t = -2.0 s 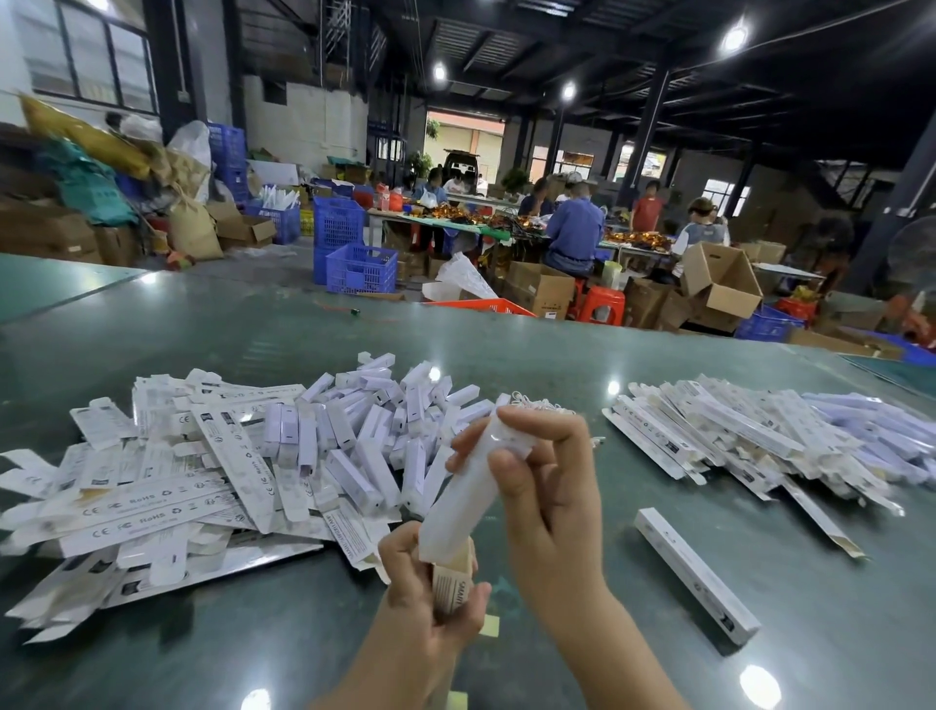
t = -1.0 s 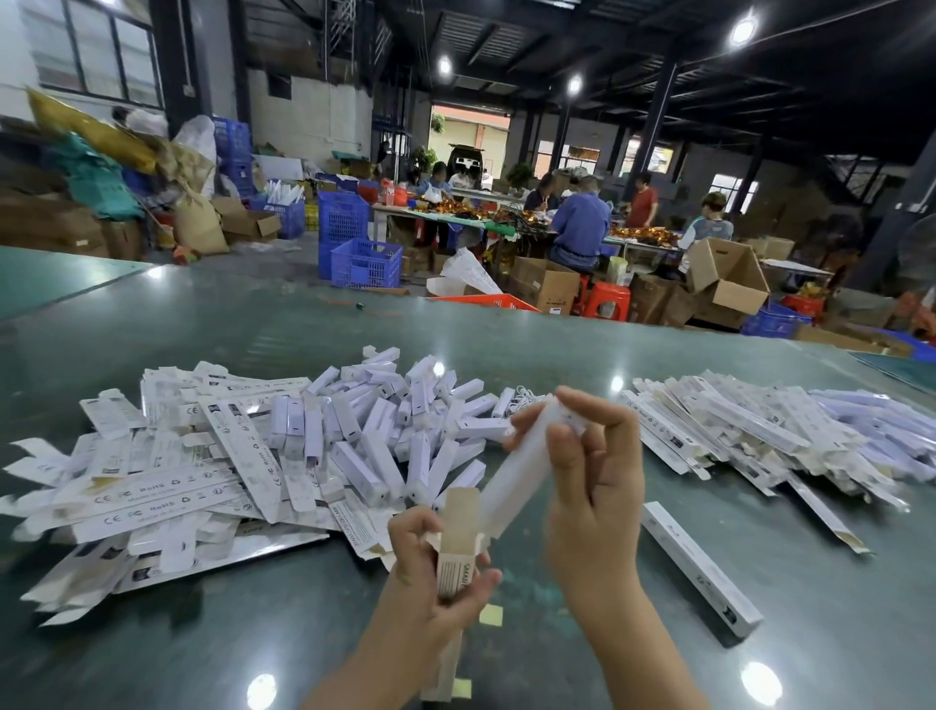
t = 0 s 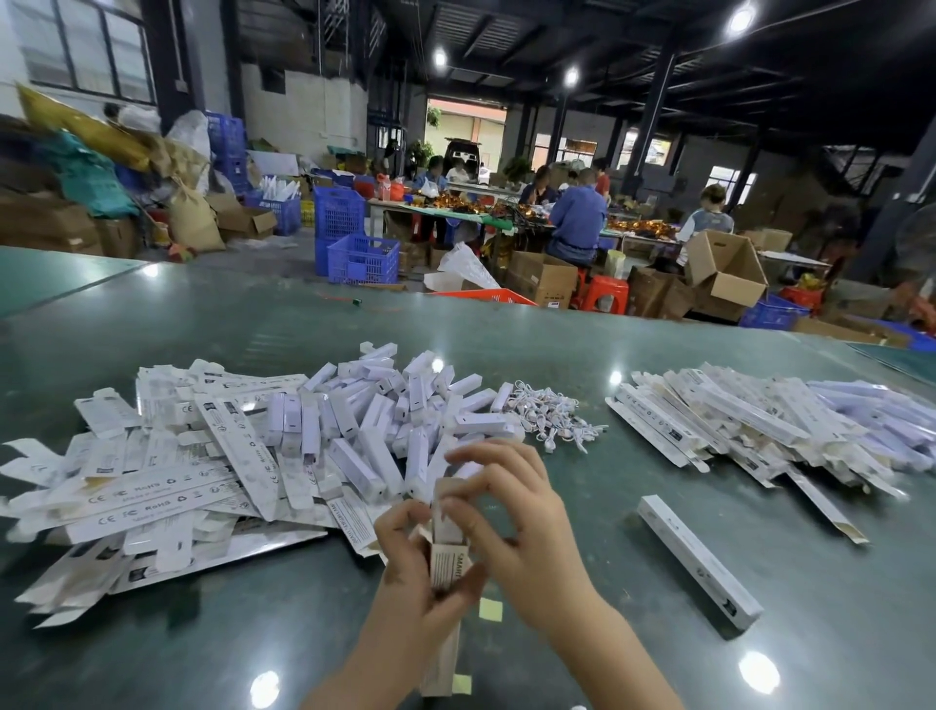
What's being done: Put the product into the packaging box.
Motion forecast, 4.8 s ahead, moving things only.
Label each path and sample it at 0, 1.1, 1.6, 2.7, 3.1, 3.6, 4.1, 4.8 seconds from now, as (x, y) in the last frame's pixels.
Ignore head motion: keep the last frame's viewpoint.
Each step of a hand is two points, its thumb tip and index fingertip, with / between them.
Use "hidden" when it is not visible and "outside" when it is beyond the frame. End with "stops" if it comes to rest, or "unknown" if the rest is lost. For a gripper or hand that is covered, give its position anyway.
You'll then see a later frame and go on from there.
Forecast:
white printed packaging box: (446, 586) (432, 518) (433, 522) (431, 535) stops
small coiled white data cable: hidden (557, 435) (506, 411) (425, 501) hidden hidden hidden hidden
left hand: (476, 570)/(438, 520) (473, 527)/(425, 468) (463, 534)/(432, 497) (457, 537)/(425, 494) (456, 534)/(420, 490) (460, 534)/(422, 487) (450, 534)/(415, 503) (468, 529)/(410, 486)
right hand: (446, 494)/(444, 499) (540, 451)/(548, 442) (509, 419)/(502, 406) (438, 482)/(392, 474) (486, 518)/(413, 474) (505, 531)/(439, 479) (494, 526)/(431, 501) (496, 531)/(422, 496)

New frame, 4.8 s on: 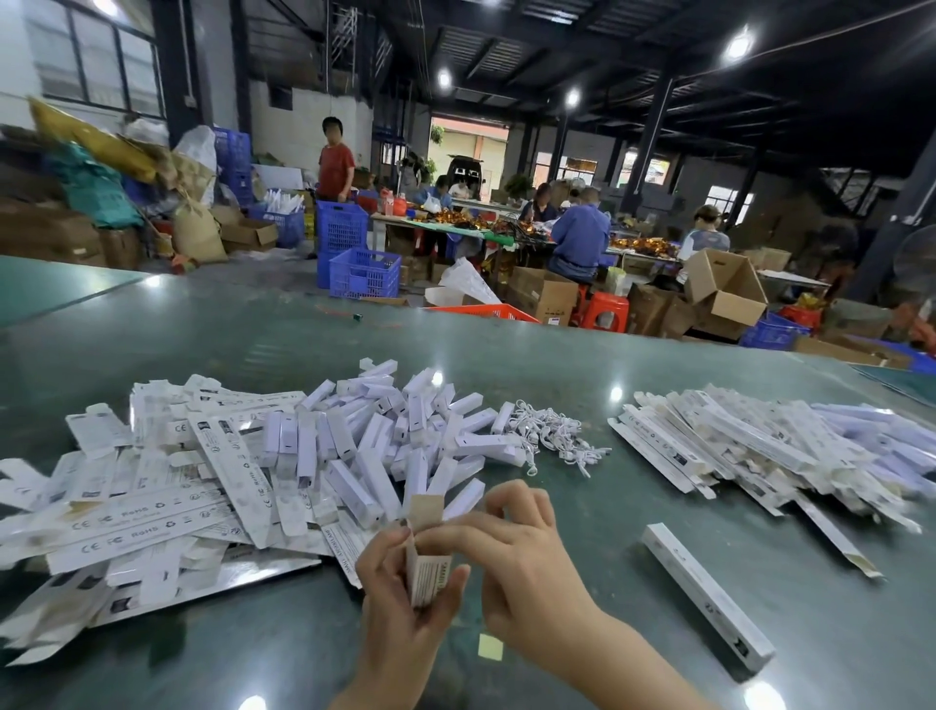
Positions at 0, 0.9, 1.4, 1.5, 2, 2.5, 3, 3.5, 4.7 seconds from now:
left hand: (469, 566)/(409, 519) (451, 586)/(422, 544) (477, 574)/(425, 528) (467, 577)/(413, 525) (455, 558)/(442, 516) (447, 563)/(437, 516) (440, 566)/(418, 520) (443, 580)/(425, 550) (446, 562)/(434, 537)
right hand: (498, 568)/(422, 530) (501, 569)/(438, 529) (490, 588)/(439, 557) (485, 591)/(455, 554) (440, 538)/(422, 534) (443, 543)/(425, 535) (439, 551)/(432, 553) (447, 546)/(434, 538) (443, 546)/(431, 540)

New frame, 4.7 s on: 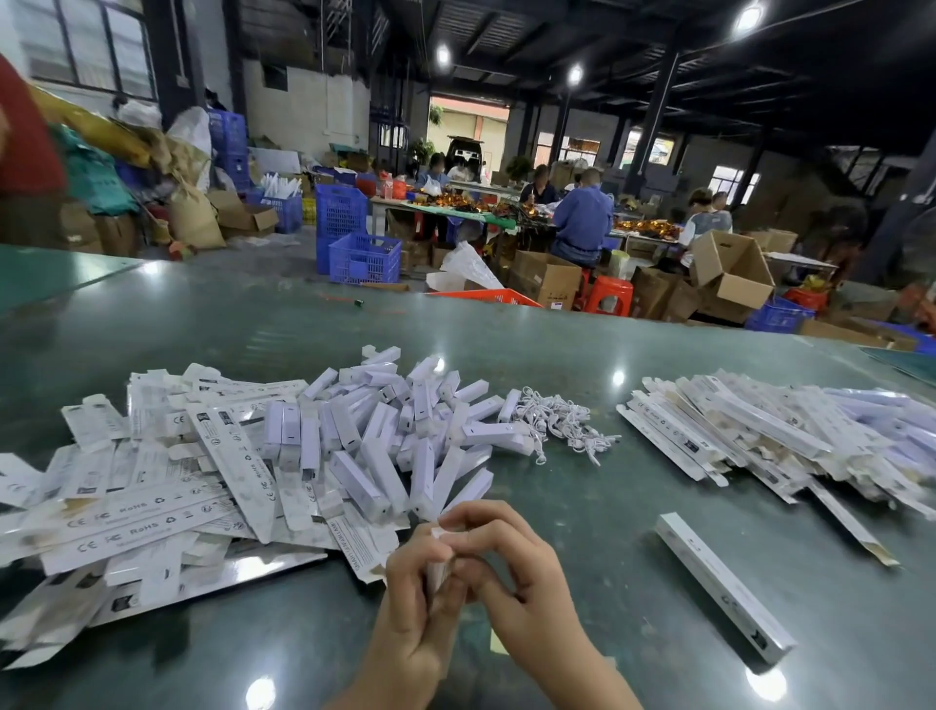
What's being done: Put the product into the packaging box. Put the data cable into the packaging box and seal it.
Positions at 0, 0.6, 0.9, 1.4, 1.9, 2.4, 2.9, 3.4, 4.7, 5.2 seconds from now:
white printed packaging box: (436, 577) (472, 616) (481, 620) (502, 613) (559, 638) (562, 644) (528, 666) (724, 605) (743, 584) (743, 584)
white printed packaging box: (237, 468) (237, 468) (237, 468) (237, 468) (237, 468) (237, 468) (237, 468) (237, 468) (231, 459) (461, 539)
left hand: (460, 562)/(448, 537) (506, 605)/(470, 549) (498, 597)/(494, 538) (527, 616)/(520, 558) (555, 622)/(550, 545) (555, 630)/(541, 538) (573, 681)/(559, 592) (496, 635)/(498, 549) (265, 514)/(278, 491) (442, 509)/(450, 492)
right hand: (456, 544)/(444, 538) (474, 555)/(457, 535) (474, 564)/(462, 531) (488, 548)/(479, 545) (524, 559)/(528, 561) (524, 553)/(510, 538) (560, 682)/(558, 635) (717, 634)/(751, 650) (519, 615)/(517, 552) (390, 596)/(490, 423)

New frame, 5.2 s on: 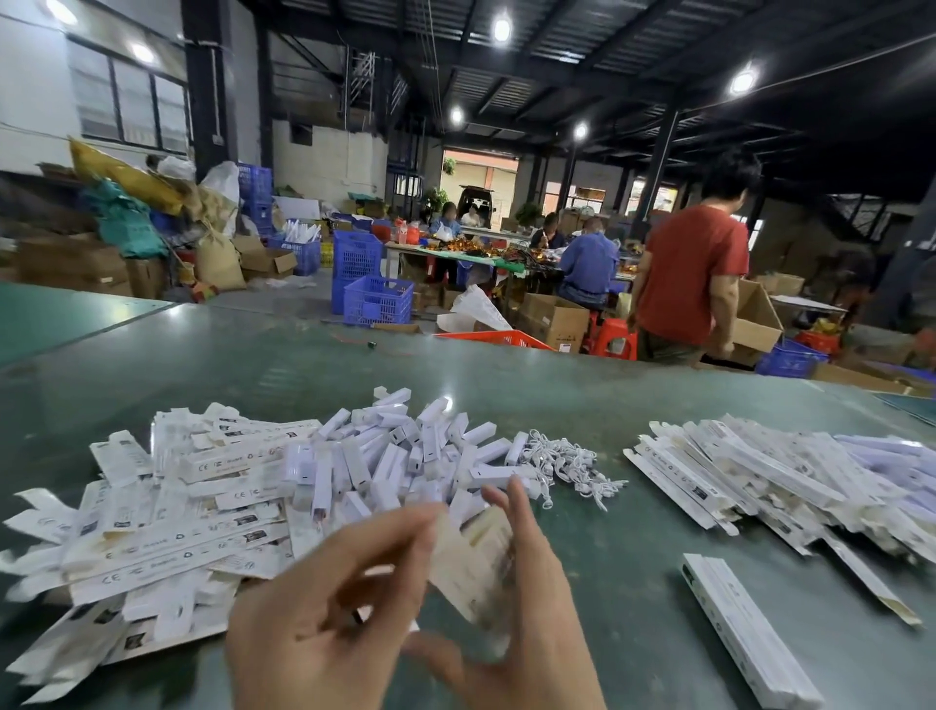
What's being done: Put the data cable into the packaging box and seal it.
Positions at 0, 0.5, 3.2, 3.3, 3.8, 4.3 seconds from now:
white printed packaging box: (465, 571) (495, 597) (475, 646) (478, 645) (466, 659) (469, 644)
left hand: (450, 549)/(457, 533) (527, 645)/(464, 502) (476, 580)/(478, 540) (445, 578)/(445, 547) (450, 598)/(459, 602) (439, 555)/(432, 505)
right hand: (398, 635)/(494, 469) (452, 623)/(435, 572) (480, 600)/(458, 615) (481, 580)/(463, 583) (462, 604)/(443, 577) (435, 680)/(418, 635)

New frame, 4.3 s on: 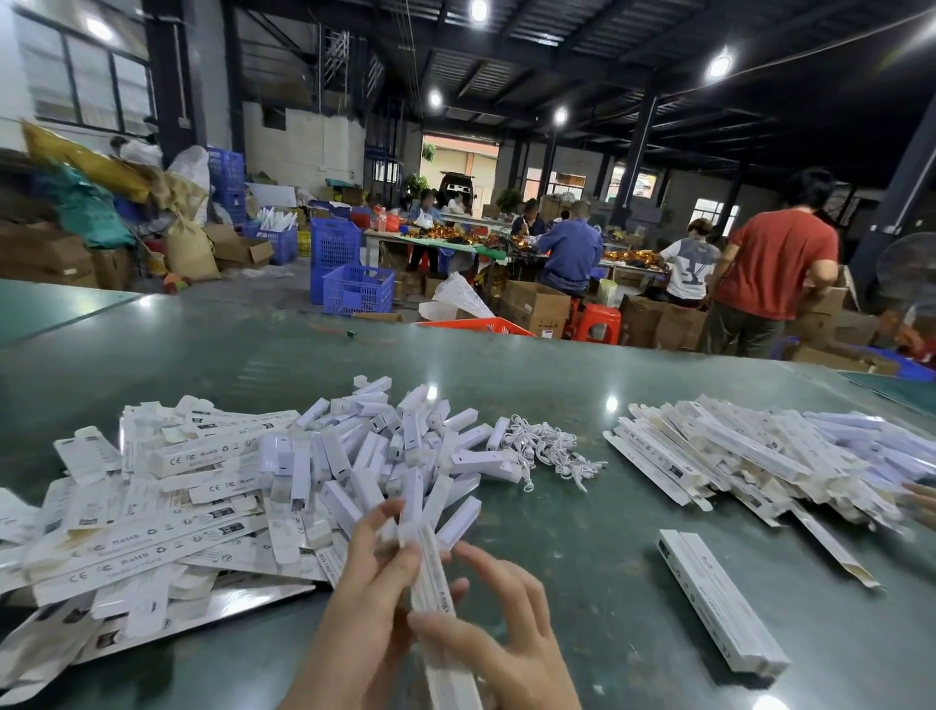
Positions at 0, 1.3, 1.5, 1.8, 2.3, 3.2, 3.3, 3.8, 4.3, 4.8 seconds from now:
white printed packaging box: (439, 622) (459, 582) (462, 578) (465, 578) (437, 571) (463, 588) (465, 586) (472, 584) stops
white rectangular light bar: (458, 523) (458, 523) (458, 523) (442, 526) (489, 472) (447, 459) (457, 463) (454, 459) (429, 488) hidden
small coiled white data cable: hidden (537, 460) (530, 485) (526, 490) (516, 505) (516, 505) (516, 505) (516, 505) (516, 505) (524, 503)
right hand: (414, 661)/(395, 618) (533, 482)/(534, 481) (535, 486)/(542, 488) (474, 515)/(457, 494) (515, 493)/(519, 471) (525, 446)/(520, 402) (532, 450)/(528, 406) (508, 428)/(502, 379) (471, 469)/(459, 438) (465, 520)/(476, 545)

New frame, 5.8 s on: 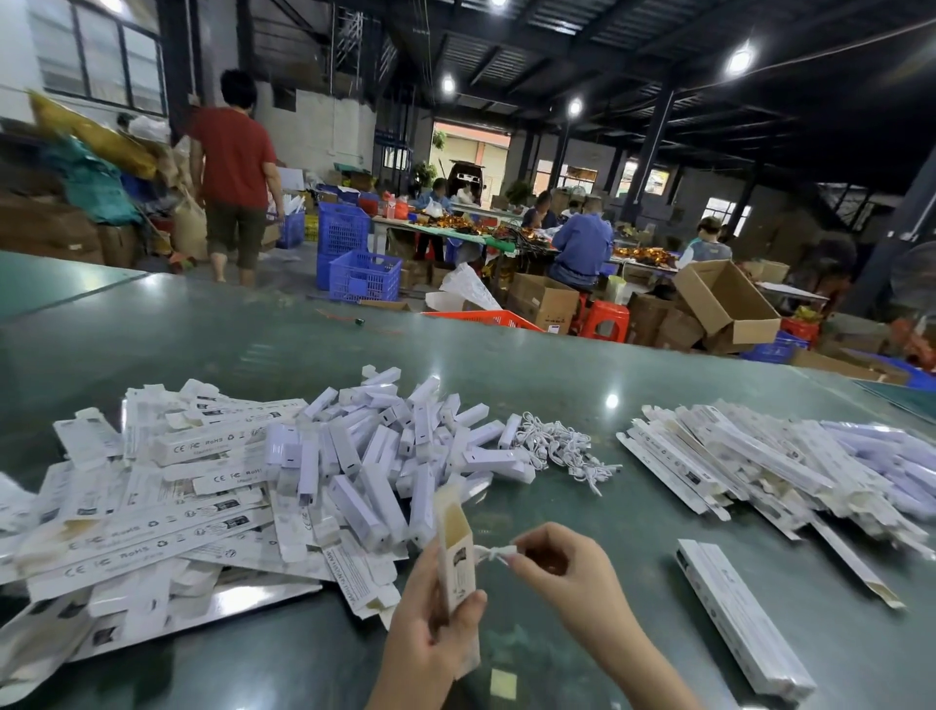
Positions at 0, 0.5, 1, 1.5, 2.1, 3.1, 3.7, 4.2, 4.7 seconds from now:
white printed packaging box: (458, 583) (453, 597) (464, 592) (470, 595) (480, 591) (477, 611) (478, 623) (475, 606) (468, 604)
small coiled white data cable: (493, 553) (470, 550) (488, 544) (486, 535) (506, 526) (511, 535) hidden hidden hidden
left hand: (482, 599)/(473, 549) (482, 627)/(488, 587) (499, 621)/(487, 572) (488, 612)/(497, 564) (494, 616)/(493, 580) (504, 582)/(502, 515) (512, 594)/(484, 531) (508, 595)/(496, 533) (497, 592)/(469, 549)
right hand: (506, 560)/(510, 562) (477, 555)/(470, 544) (492, 554)/(486, 541) (487, 532)/(466, 510) (522, 519)/(501, 508) (524, 509)/(490, 505) (470, 524)/(454, 518) (537, 592)/(492, 573) (582, 580)/(528, 528)

